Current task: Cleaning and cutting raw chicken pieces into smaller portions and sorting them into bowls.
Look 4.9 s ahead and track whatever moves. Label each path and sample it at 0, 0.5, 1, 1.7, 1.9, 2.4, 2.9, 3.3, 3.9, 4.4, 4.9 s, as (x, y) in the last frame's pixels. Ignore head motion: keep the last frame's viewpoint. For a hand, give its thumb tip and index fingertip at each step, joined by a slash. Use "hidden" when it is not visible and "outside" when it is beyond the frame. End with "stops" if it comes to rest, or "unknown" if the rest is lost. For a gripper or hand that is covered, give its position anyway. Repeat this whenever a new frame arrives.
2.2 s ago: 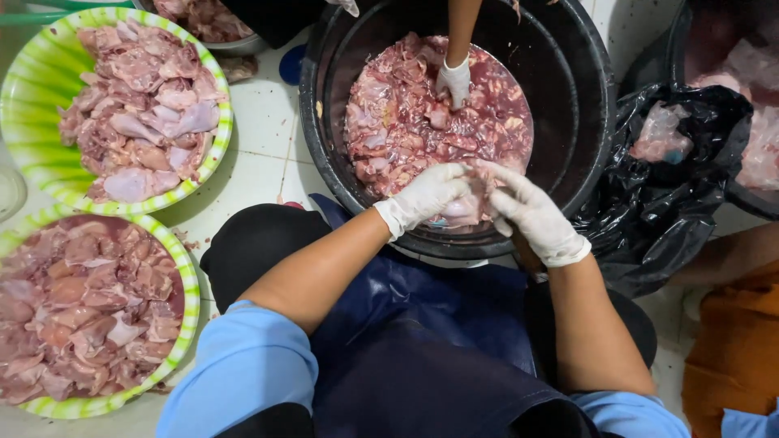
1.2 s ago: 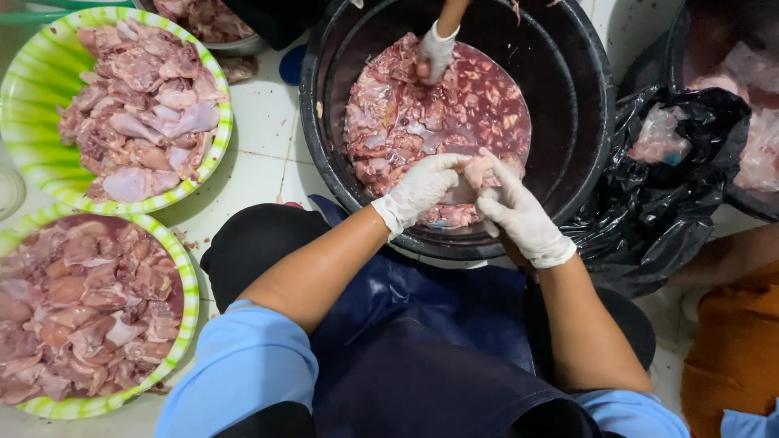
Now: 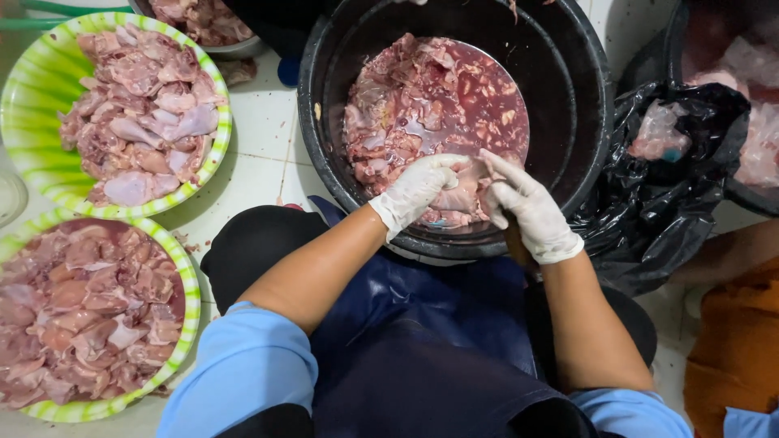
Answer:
wooden-handled knife: (508, 224) (492, 208) (504, 204) (473, 227) (465, 196) (446, 216) (505, 220) (595, 180) (638, 151) (672, 155) (658, 152)
pale skin-on chicken piece: (466, 186) (456, 162) (469, 170) (455, 154) (438, 147) (387, 139) (84, 299) hidden hidden hidden hidden
left hand: (454, 184)/(470, 160) (455, 147)/(456, 132) (477, 194)/(470, 144) (447, 167)/(437, 159) (437, 161)/(429, 154) (390, 146)/(382, 141) (113, 293)/(101, 293) (62, 306)/(27, 317) (414, 174)/(419, 173) (472, 184)/(479, 170) (477, 183)/(483, 173)
right hand: (492, 187)/(488, 154) (488, 181)/(478, 157) (504, 176)/(487, 161) (452, 188)/(460, 142) (460, 169)/(459, 137) (456, 138)/(455, 154) (503, 186)/(486, 188) (602, 153)/(574, 146) (626, 141)/(618, 130) (659, 161)/(637, 143) (647, 158)/(625, 139)

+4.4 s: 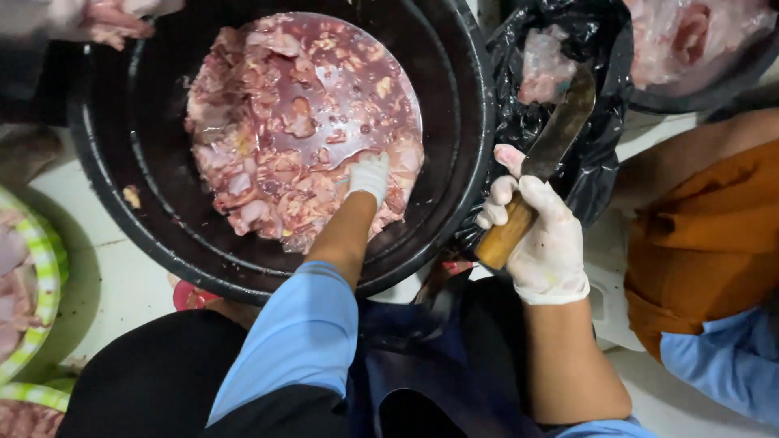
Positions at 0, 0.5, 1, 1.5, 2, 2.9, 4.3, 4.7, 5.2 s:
wooden-handled knife: (538, 164) (521, 166) (518, 168) (500, 167) (494, 168) (495, 180) (464, 190) (472, 201) (491, 218)
left hand: (379, 175)/(381, 155) (379, 178)/(383, 163) (377, 156)/(355, 149) (313, 137)/(320, 125) (307, 139)/(319, 112) (309, 163)/(300, 153) (292, 166)/(287, 162) (288, 183)/(281, 179) (295, 199)/(287, 197)
right hand: (524, 182)/(501, 150) (509, 183)/(485, 150) (509, 184)/(481, 156) (492, 182)/(466, 154) (489, 181)/(460, 153) (482, 194)/(457, 161) (451, 202)/(430, 176) (457, 213)/(435, 183) (475, 229)/(455, 195)

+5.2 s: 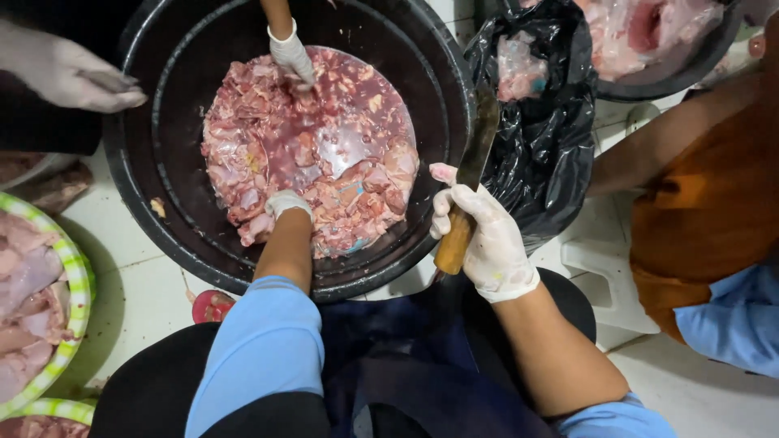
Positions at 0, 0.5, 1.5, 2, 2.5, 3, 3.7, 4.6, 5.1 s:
wooden-handled knife: (469, 183) (480, 194) (420, 213) (379, 254) (351, 256) (355, 240) (379, 220) (363, 228) (339, 213)
reddish fatty chicken piece: hidden hidden (323, 210) (331, 222) (310, 208) (321, 225) (333, 218) (335, 224) (339, 209)
left hand: (299, 209)/(291, 209) (309, 211)/(305, 211) (317, 207)/(316, 203) (317, 200)/(329, 195) (310, 234)/(298, 182) (323, 247)/(332, 192) (334, 222)/(327, 208) (335, 214)/(330, 207) (350, 215)/(344, 198)
right hand: (454, 191)/(436, 168) (466, 201)/(447, 177) (397, 225)/(387, 191) (359, 224)/(344, 210) (335, 236)/(335, 260) (353, 228)/(342, 228) (383, 193)/(353, 197) (359, 210)/(351, 221) (343, 224)/(338, 206)

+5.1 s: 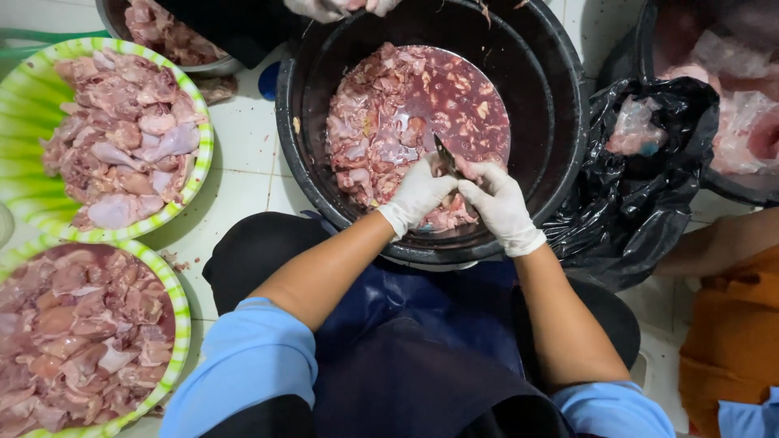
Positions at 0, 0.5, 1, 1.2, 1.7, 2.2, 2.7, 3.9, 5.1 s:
wooden-handled knife: (458, 175) (480, 188) (464, 194) (479, 196) (507, 213) (480, 201) (458, 201) (458, 194) (451, 184)
reddish fatty chicken piece: (458, 173) (455, 172) (444, 183) (444, 190) (416, 195) (429, 193) (440, 195) (438, 180) (440, 190)
left hand: (464, 182)/(463, 167) (452, 172)/(452, 157) (441, 176)/(429, 162) (430, 198)/(428, 185) (416, 207)/(421, 191) (426, 209)/(431, 185) (465, 218)/(460, 199) (460, 184)/(452, 167) (452, 194)/(448, 183)
right hand: (457, 185)/(459, 169) (477, 154)/(472, 157) (456, 151)/(455, 157) (480, 150)/(477, 158) (513, 173)/(504, 187) (474, 176)/(476, 186) (454, 185)/(443, 175) (457, 176)/(448, 169) (451, 182)/(451, 160)

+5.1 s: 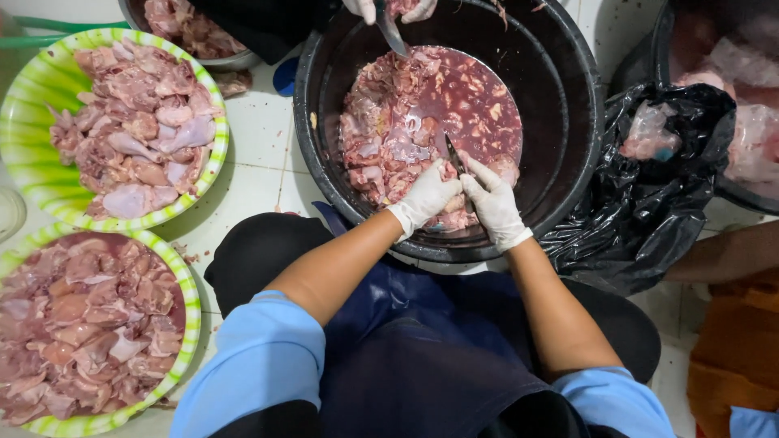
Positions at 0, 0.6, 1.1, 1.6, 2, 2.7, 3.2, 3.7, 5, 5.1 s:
wooden-handled knife: (464, 180) (492, 193) (476, 199) (505, 200) (489, 214) (484, 194) (489, 200) (492, 202) (482, 214) (496, 193)
reddish fatty chicken piece: (453, 186) (461, 195) (454, 200) (466, 210) (455, 195) (448, 157) (452, 157) (454, 160) (454, 163) (461, 167)
left hand: (465, 190)/(461, 179) (469, 194)/(473, 166) (465, 186)/(463, 178) (479, 208)/(481, 203) (459, 177)/(470, 164) (462, 172)/(448, 136) (453, 173)/(446, 124) (444, 176)/(453, 136) (445, 177)/(458, 141) (446, 180)/(457, 143)
right hand: (464, 178)/(465, 157) (489, 158)/(488, 145) (470, 168)/(467, 152) (510, 145)/(499, 157) (467, 174)/(474, 177) (484, 170)/(474, 154) (491, 173)/(485, 153) (490, 183)/(492, 146) (474, 189)/(472, 155) (490, 169)/(481, 147)

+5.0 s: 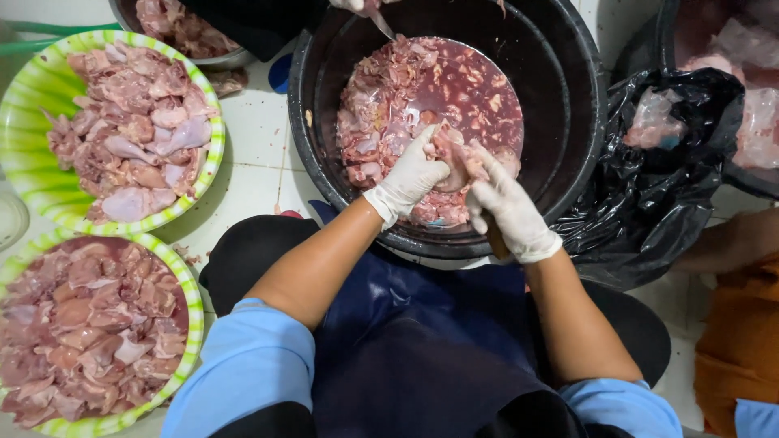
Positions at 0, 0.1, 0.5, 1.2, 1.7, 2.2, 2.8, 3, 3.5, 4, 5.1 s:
wooden-handled knife: (482, 209) (496, 188) (480, 205) (490, 216) (501, 196) (497, 199) (523, 197) (514, 199) (496, 204) (498, 192) (481, 190)
left hand: (444, 173)/(457, 135) (445, 176)/(455, 137) (450, 169)/(460, 130) (472, 184)/(459, 138) (472, 185)/(451, 137) (467, 178)/(451, 125) (461, 181)/(454, 139) (456, 175)/(450, 137) (457, 175)/(438, 129) (457, 176)/(436, 126) (470, 190)/(450, 142)
right hand: (473, 185)/(470, 150) (489, 164)/(480, 142) (477, 188)/(467, 150) (479, 186)/(471, 165) (500, 167)/(493, 149) (493, 173)/(488, 149) (517, 152)/(511, 149) (503, 168)/(509, 168) (491, 175)/(485, 148) (497, 171)/(494, 146) (475, 185)/(472, 163)

